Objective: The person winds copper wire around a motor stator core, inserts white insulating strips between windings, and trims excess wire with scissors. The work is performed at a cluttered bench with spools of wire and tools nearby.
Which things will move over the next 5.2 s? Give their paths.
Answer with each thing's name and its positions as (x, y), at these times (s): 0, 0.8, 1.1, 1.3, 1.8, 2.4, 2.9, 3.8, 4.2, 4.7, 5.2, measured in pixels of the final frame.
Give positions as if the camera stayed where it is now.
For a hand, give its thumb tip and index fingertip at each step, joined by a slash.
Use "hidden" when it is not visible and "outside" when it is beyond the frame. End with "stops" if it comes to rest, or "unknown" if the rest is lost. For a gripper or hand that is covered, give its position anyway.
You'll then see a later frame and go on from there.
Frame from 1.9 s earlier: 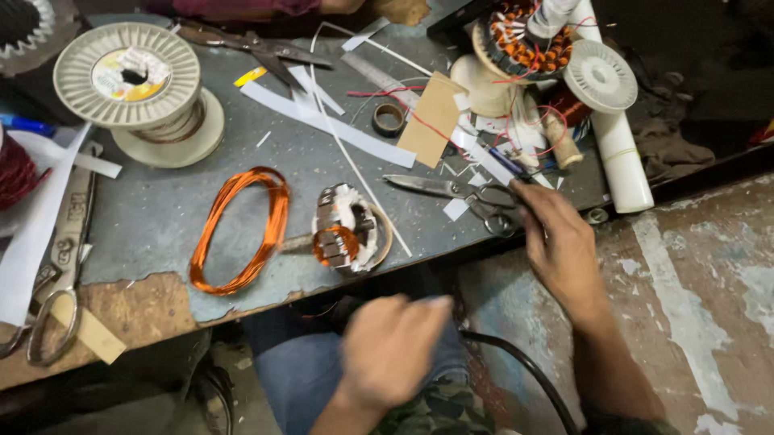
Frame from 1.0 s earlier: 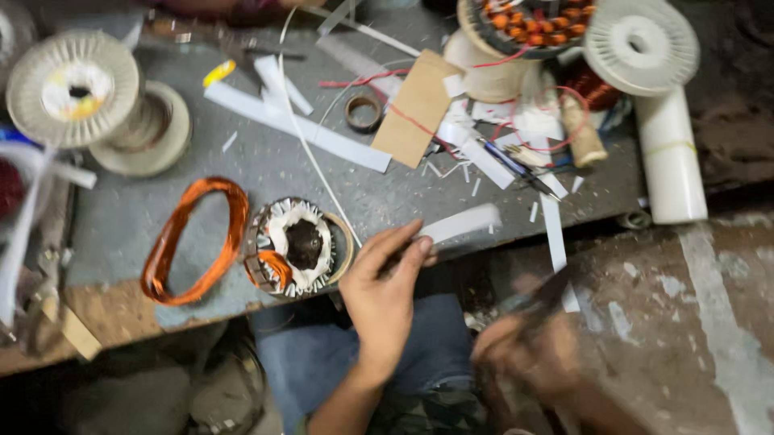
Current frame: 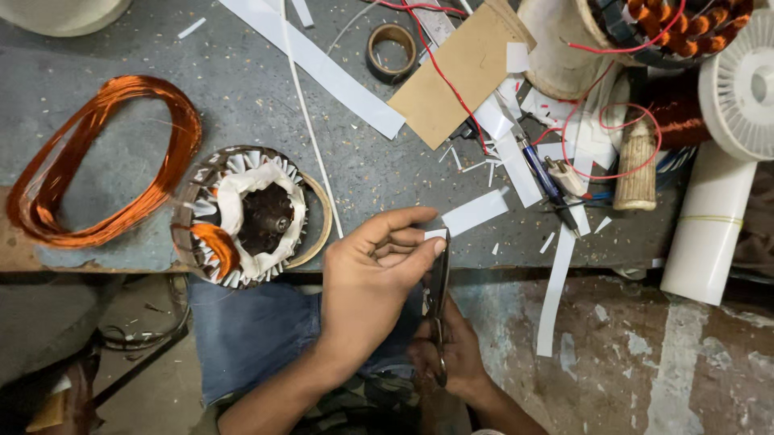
small dark metal scissors: (438, 296) (445, 308) (442, 308) (440, 297) (497, 163) (484, 138) stops
tiny white insulating piece: (435, 236) (430, 252) (426, 253) (417, 242) (416, 298) (379, 310) (359, 319) (319, 167) (316, 165) (289, 165) (289, 168)
partly wound stator with shaft: (242, 217) (242, 217) (242, 217) (242, 217) (242, 217) (242, 217) (242, 217) (269, 151) (274, 148) (277, 151) (265, 158)
left hand: (435, 249)/(432, 216) (428, 260)/(428, 218) (421, 258)/(422, 217) (423, 264)/(423, 222) (395, 290)/(407, 261) (341, 338)/(337, 326) (315, 329)/(283, 276) (225, 178)/(205, 149) (235, 166)/(221, 137) (235, 169)/(229, 143) (223, 168)/(220, 149)
right hand: (417, 348)/(431, 278) (417, 351)/(431, 292) (415, 344)/(429, 292) (415, 339)/(432, 282) (489, 234)/(516, 164) (397, 314)/(401, 290) (387, 315)/(395, 295) (331, 173)/(332, 156) (328, 167)/(330, 153) (302, 166)/(294, 142) (304, 172)/(294, 141)

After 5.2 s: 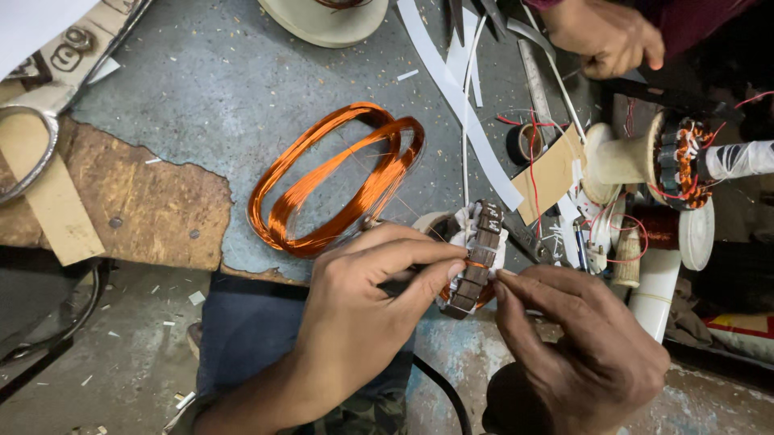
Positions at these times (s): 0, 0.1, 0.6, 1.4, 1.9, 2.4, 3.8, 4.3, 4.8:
left hand: (454, 265)/(458, 248) (455, 266)/(458, 248) (453, 266)/(458, 244) (449, 271)/(455, 249) (454, 271)/(459, 253) (456, 271)/(458, 255) (429, 284)/(451, 262) (434, 296)/(454, 252) (437, 285)/(447, 239)
right hand: (504, 281)/(523, 261) (505, 282)/(521, 259) (502, 276)/(518, 256) (513, 288)/(519, 261) (533, 284)/(513, 264) (519, 290)/(501, 266) (510, 274)/(505, 266) (491, 300)/(502, 263) (479, 303)/(512, 259)

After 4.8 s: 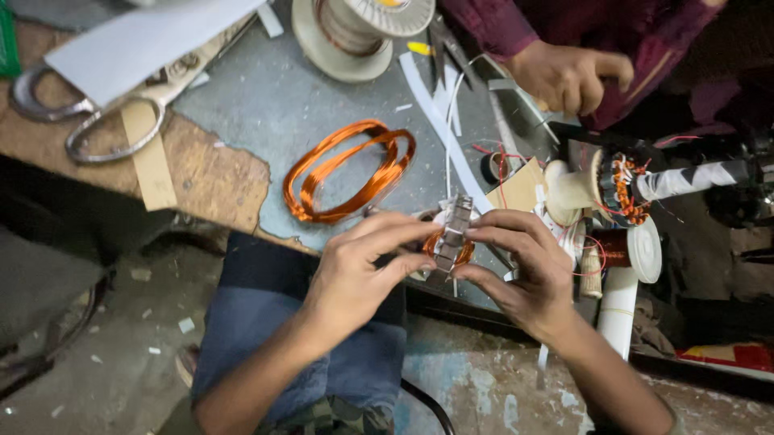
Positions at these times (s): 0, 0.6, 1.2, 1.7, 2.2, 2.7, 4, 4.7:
partly wound stator with shaft: (451, 236) (444, 241) (447, 253) (450, 258) (460, 251) (454, 241) (497, 252) (496, 248)
left hand: (427, 252)/(433, 218) (419, 248)/(421, 233) (413, 258)/(416, 251) (426, 250)/(428, 243) (432, 248)/(432, 243) (420, 234)/(419, 232) (420, 281)/(390, 236) (397, 253)/(367, 220)
right hand: (459, 270)/(480, 231) (455, 271)/(470, 247) (464, 280)/(468, 268) (466, 278)/(463, 270) (479, 272)/(475, 267) (477, 263)/(476, 265) (466, 293)/(510, 197) (484, 284)/(490, 195)

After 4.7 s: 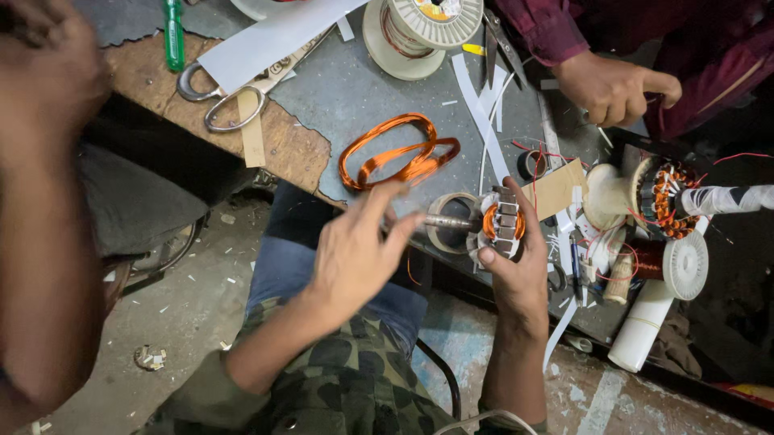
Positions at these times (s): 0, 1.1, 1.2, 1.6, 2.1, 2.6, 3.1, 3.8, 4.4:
partly wound stator with shaft: (501, 225) (504, 229) (508, 227) (509, 224) (506, 222) (515, 246) (510, 214) (474, 220) (481, 234)
left hand: (415, 217)/(396, 189) (425, 225)/(443, 215) (423, 233)/(438, 226) (434, 217)/(446, 206) (436, 249)/(444, 231) (430, 222)/(437, 212) (436, 229)/(443, 215) (433, 221)/(437, 208) (420, 193)/(405, 147)
right hand: (480, 249)/(509, 182) (505, 254)/(506, 186) (511, 253)/(507, 185) (509, 251)/(516, 179) (503, 247)/(509, 180) (516, 269)/(514, 198) (491, 248)/(516, 174) (447, 261)/(491, 196) (505, 218)/(530, 158)

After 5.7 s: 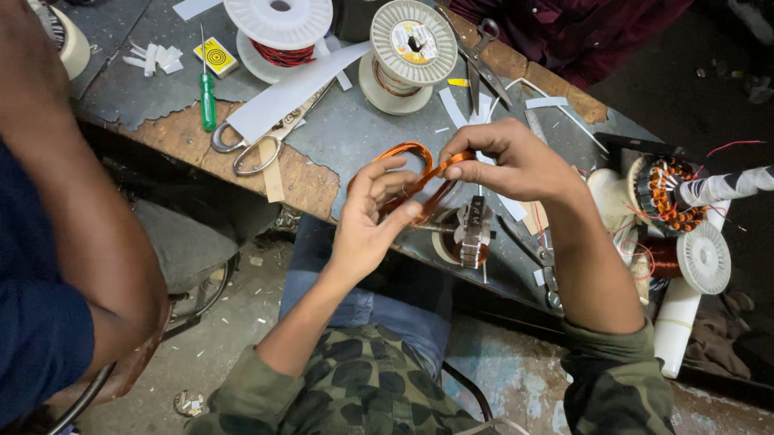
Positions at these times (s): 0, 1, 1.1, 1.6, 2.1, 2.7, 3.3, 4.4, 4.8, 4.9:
copper wire coil: (429, 187) (454, 217) (450, 217) (474, 223) (494, 221) (504, 207) (514, 212) (503, 217) stops
left hand: (416, 211)/(402, 166) (433, 217)/(446, 217) (433, 218)/(446, 217) (429, 217)/(436, 214) (434, 222)/(442, 218) (484, 239)/(470, 200) (465, 250)/(474, 232) (459, 252)/(460, 237) stops
right hand: (452, 175)/(446, 168) (469, 237)/(461, 186) (461, 238)/(445, 201) (484, 217)/(487, 204) (517, 206)/(521, 198) (486, 213)/(492, 207) (513, 206)/(519, 200) (501, 248)/(502, 237) (500, 252)/(502, 238) (498, 255)/(502, 240)

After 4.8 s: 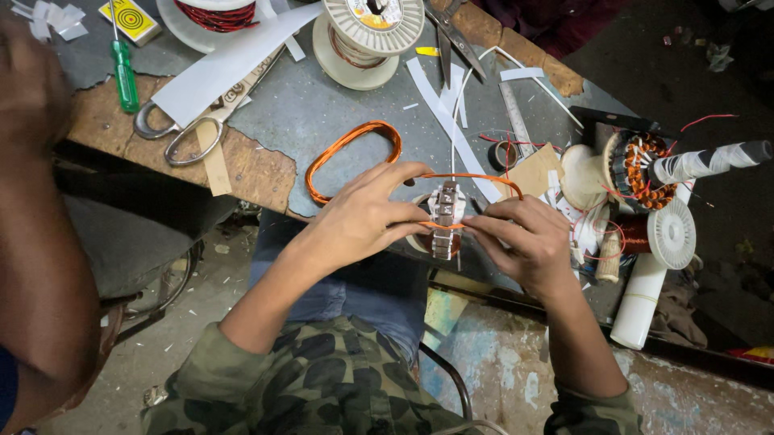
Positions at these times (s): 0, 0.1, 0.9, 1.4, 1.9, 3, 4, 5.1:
copper wire coil: (460, 199) (461, 200) (466, 198) (462, 198) (475, 202) (466, 213) (463, 216) (462, 210)
left hand: (419, 231)/(424, 215) (419, 229)/(423, 213) (422, 224)/(429, 200) (423, 205)/(435, 170) (412, 198)/(434, 169) (429, 200)/(437, 186) (418, 223)/(427, 200) (414, 224)/(421, 204)
right hand: (468, 231)/(470, 216) (466, 234)/(469, 218) (475, 231)/(477, 219) (469, 236)/(473, 222) (482, 236)/(484, 218) (463, 202)/(468, 192) (465, 201)/(470, 192) (472, 237)/(467, 221)

